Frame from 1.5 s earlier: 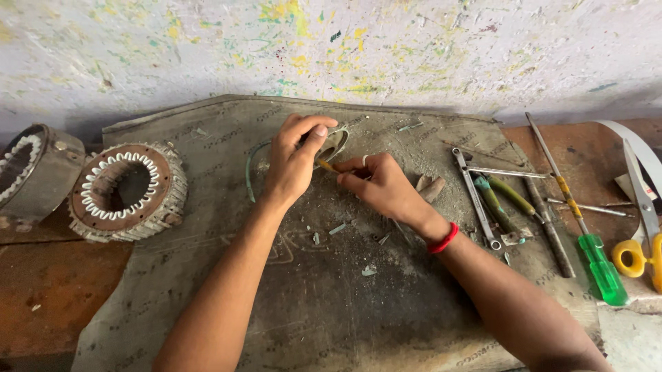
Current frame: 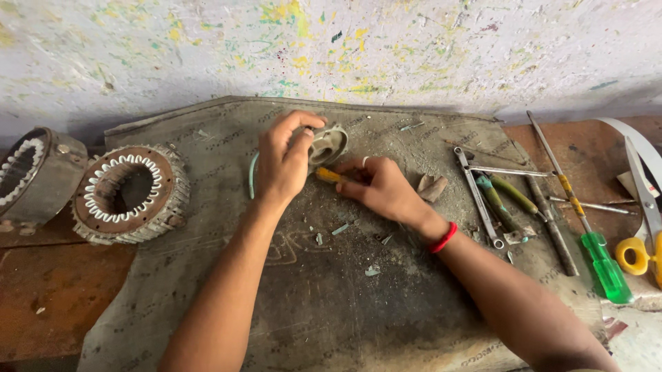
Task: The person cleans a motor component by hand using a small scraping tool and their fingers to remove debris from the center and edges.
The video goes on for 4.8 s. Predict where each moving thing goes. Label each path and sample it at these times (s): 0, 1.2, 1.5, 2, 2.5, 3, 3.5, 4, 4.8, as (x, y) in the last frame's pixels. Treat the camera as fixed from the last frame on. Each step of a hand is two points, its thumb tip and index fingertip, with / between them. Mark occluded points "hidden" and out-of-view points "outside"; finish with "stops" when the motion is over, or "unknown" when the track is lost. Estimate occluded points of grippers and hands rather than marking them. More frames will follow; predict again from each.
round metal motor end cover with green cable: (324, 146) (336, 152) (342, 150) (328, 145) (291, 124) (325, 142) (339, 137) (336, 161) (343, 151)
flat yellow scraper blade: (336, 178) hidden hidden (334, 193) (341, 173) (360, 176) (355, 153) (351, 130) (362, 129)
left hand: (309, 130)/(322, 127) (344, 147)/(352, 137) (337, 141)/(344, 126) (324, 125)/(323, 117) (258, 124)/(258, 96) (304, 125)/(315, 106) (328, 148)/(335, 136) (316, 122)/(314, 107) (297, 125)/(284, 95)
right hand: (341, 186)/(336, 171) (335, 215)/(338, 206) (342, 209)/(344, 195) (338, 208)/(334, 188) (345, 186)/(340, 162) (350, 177)/(348, 160) (365, 147)/(364, 133) (362, 155)/(354, 132) (371, 147)/(364, 131)

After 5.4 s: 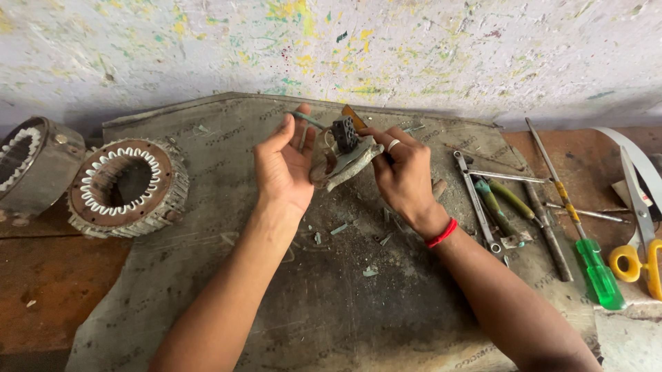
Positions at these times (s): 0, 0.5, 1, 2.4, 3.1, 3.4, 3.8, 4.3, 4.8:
round metal motor end cover with green cable: (349, 158) (354, 148) (354, 141) (321, 141) (324, 139) stops
flat yellow scraper blade: (356, 120) hidden hidden (340, 172) (336, 171) (339, 167) (343, 175) (348, 174) (337, 168)
left hand: (292, 118)/(291, 113) (322, 131)/(299, 94) (348, 151)/(297, 85) (315, 123)/(282, 81) (325, 131)/(291, 83) stops
right hand: (387, 156)/(362, 130) (375, 146)/(377, 153) (369, 150)/(371, 163) (351, 187)/(343, 162) (340, 182)/(336, 166) (349, 181)/(342, 162) (341, 180)/(332, 169) (345, 176)/(336, 165) (346, 181)/(338, 148)

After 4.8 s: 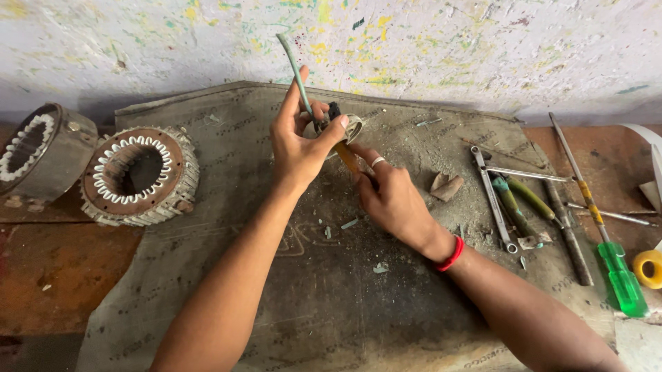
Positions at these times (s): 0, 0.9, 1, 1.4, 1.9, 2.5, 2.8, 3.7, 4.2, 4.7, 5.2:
flat yellow scraper blade: (352, 163) (346, 166) (345, 165) (345, 165) (345, 167) (347, 166) (346, 168) (348, 168) (341, 173) (347, 171) (342, 172)
left hand: (342, 121)/(305, 70) (342, 120)/(305, 68) (341, 120)/(304, 69) (341, 120)/(303, 69) (344, 119)/(302, 70) (345, 119)/(303, 68) (342, 121)/(303, 71) (335, 124)/(304, 71) (325, 124)/(304, 70) (317, 106)/(298, 79) (308, 100)/(292, 85)
right hand: (360, 177)/(353, 142) (357, 176)/(349, 150) (358, 174)/(350, 151) (351, 174)/(347, 154) (350, 177)/(346, 153) (349, 174)/(344, 148) (350, 178)/(349, 148) (352, 180)/(349, 151) (345, 195)/(338, 159) (352, 187)/(349, 148) (342, 185)/(341, 154)

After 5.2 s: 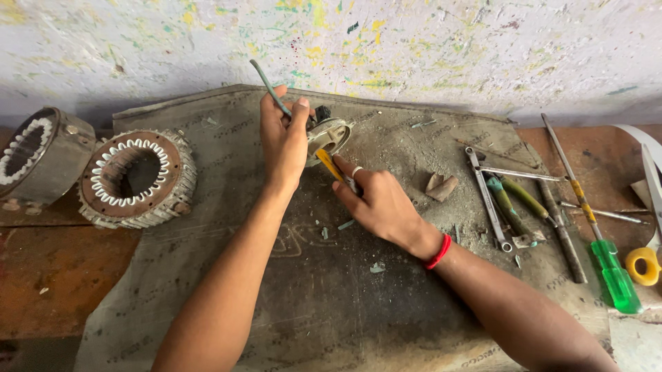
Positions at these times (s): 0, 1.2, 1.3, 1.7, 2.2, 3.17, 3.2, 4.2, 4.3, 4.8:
flat yellow scraper blade: (337, 173) (357, 165) (356, 165) (357, 163) (355, 160) (354, 148) (352, 147) (355, 157) (355, 155) (351, 160)
left hand: (303, 101)/(287, 86) (344, 122)/(300, 84) (342, 121)/(299, 86) (342, 119)/(298, 87) (341, 118)/(296, 89) (337, 114)/(293, 88) (336, 113)/(293, 88) stops
right hand: (338, 185)/(336, 154) (362, 174)/(355, 155) (362, 175)/(354, 153) (365, 175)/(357, 143) (364, 175)/(355, 140) (370, 166)/(353, 142) (369, 167)/(354, 142) (362, 174)/(357, 142) (363, 174)/(356, 142) (363, 173)/(350, 144)

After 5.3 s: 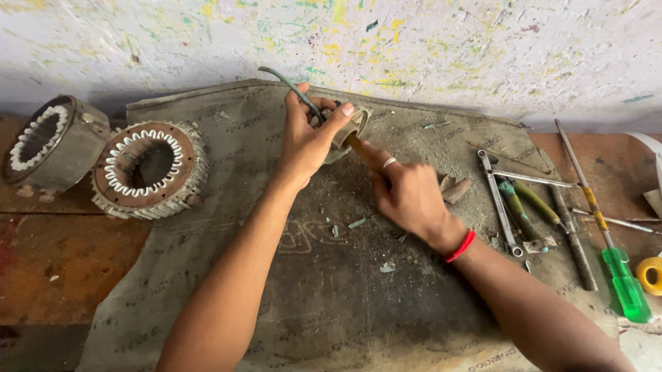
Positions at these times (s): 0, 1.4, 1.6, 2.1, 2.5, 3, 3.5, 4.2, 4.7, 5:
round metal motor end cover with green cable: (342, 130) (332, 138) stops
flat yellow scraper blade: (361, 151) hidden (331, 163) (339, 170) (331, 162) (337, 165) (336, 168) (333, 163) (331, 160) (338, 167)
left hand: (347, 109)/(308, 84) (309, 116)/(299, 89) stops
right hand: (381, 172)/(368, 143) (347, 197)/(341, 161) (339, 206)/(335, 163) (352, 192)/(346, 167) (347, 192)/(341, 160) (349, 188)/(340, 163) (350, 182)/(337, 163) (353, 182)/(344, 163) (347, 187)/(337, 166) (346, 184)/(339, 161)

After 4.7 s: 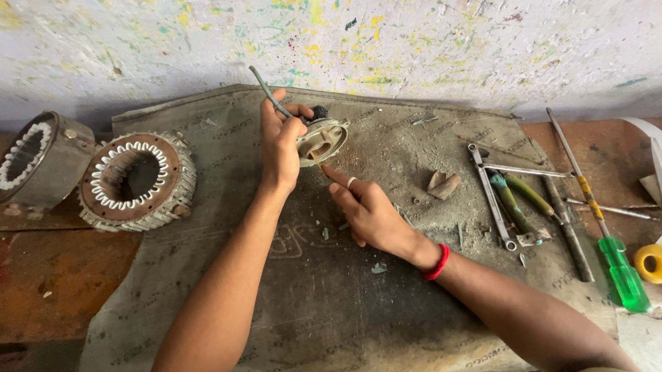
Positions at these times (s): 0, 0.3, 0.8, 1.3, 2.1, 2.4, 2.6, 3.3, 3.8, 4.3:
flat yellow scraper blade: (318, 162) (325, 169) (321, 167) (324, 167) (326, 163) (329, 162) (324, 168) (340, 154) (343, 152) (341, 162)
left hand: (295, 121)/(284, 92) (296, 121)/(284, 92) (297, 122)/(285, 93) (298, 123)/(286, 93) (301, 121)/(287, 92) (301, 122)/(287, 91) (301, 121)/(287, 90) (329, 116)/(283, 93) stops
right hand: (334, 189)/(325, 168) (334, 187)/(326, 163) (337, 191)/(329, 168) (336, 192)/(329, 162) (338, 190)/(332, 158) (341, 188)/(333, 159) (341, 191)/(332, 164) (357, 171)/(347, 141) (364, 169)/(350, 141) (357, 171)/(344, 141)

